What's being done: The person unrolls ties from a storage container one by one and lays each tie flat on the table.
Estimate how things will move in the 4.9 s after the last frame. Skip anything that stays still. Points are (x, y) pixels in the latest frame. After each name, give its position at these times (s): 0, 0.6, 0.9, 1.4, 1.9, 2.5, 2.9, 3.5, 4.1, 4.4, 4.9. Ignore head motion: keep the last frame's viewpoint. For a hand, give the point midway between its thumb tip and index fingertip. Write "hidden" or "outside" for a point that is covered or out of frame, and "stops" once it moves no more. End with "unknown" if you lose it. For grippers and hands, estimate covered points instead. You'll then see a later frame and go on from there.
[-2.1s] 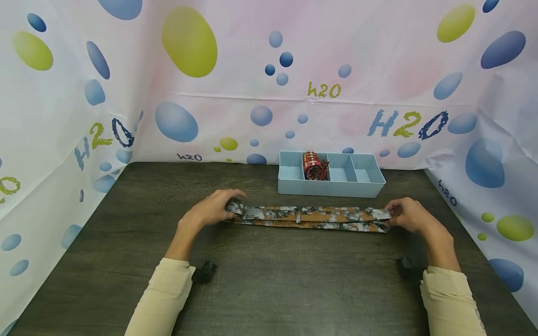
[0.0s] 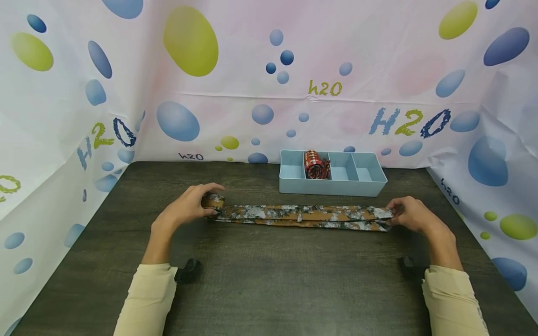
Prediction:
brown floral tie: (297, 215) (288, 215) stops
left hand: (219, 201) (191, 205) (188, 208) (184, 208) (184, 209) (185, 208) (187, 206) (193, 202) (198, 201) (200, 201) (208, 199)
right hand: (389, 219) (390, 219) (390, 219) (390, 219) (390, 219) (390, 219) (388, 219) (388, 188) (378, 174) stops

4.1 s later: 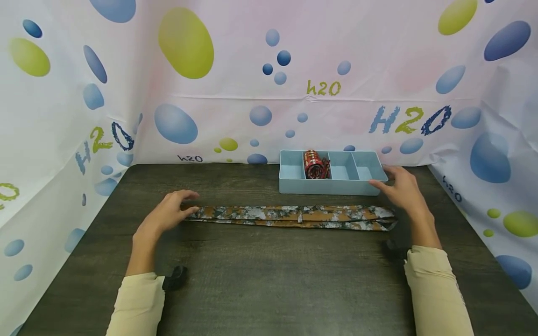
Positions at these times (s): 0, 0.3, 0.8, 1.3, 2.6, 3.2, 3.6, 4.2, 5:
left hand: (198, 203) (200, 203) (207, 201) (230, 197) (276, 179) (283, 176) (294, 174) (301, 173) (307, 168)

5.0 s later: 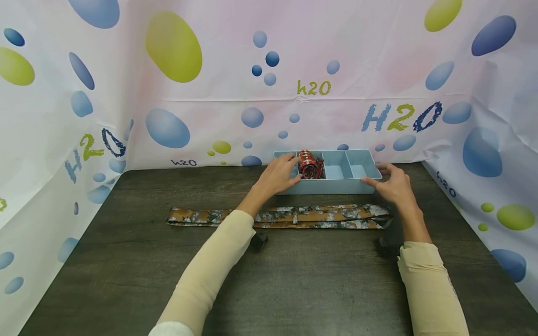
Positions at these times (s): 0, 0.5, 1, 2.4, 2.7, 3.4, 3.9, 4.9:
left hand: (301, 168) (305, 164) (307, 163) (320, 170) (319, 172) (319, 172) (319, 168) (313, 159)

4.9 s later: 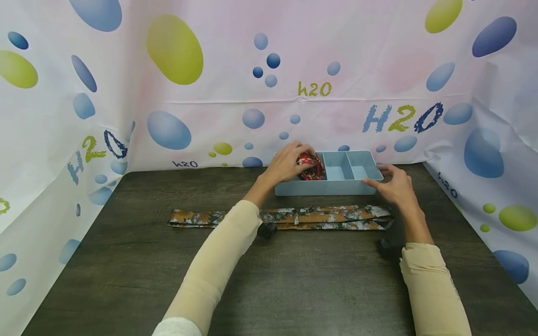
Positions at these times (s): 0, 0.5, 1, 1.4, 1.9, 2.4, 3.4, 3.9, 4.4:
red patterned tie: (310, 166) (306, 164) (305, 171) (302, 181) (296, 196) (292, 214) (289, 236) stops
left hand: (313, 160) (310, 157) (309, 163) (306, 174) (300, 190) (297, 210) (295, 234) (297, 238) (296, 239)

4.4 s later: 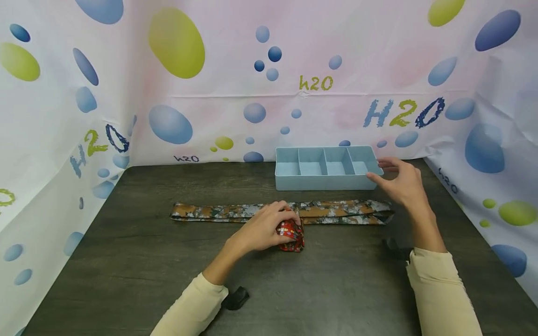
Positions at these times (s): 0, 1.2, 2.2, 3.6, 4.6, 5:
left hand: (297, 233) (297, 233) (295, 227) (291, 230) (285, 229) (271, 226)
right hand: (373, 166) (296, 230) (298, 231) (320, 244) stops

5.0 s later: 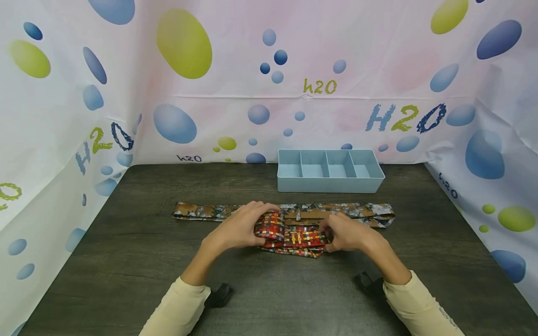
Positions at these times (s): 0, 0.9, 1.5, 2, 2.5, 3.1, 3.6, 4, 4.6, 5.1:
red patterned tie: (293, 236) (291, 237) (291, 237) (291, 237) (289, 237) (285, 237) stops
left hand: (273, 226) (271, 231) (276, 229) (274, 230) (272, 229) (257, 227) (248, 228) (246, 231) (251, 232) (252, 231)

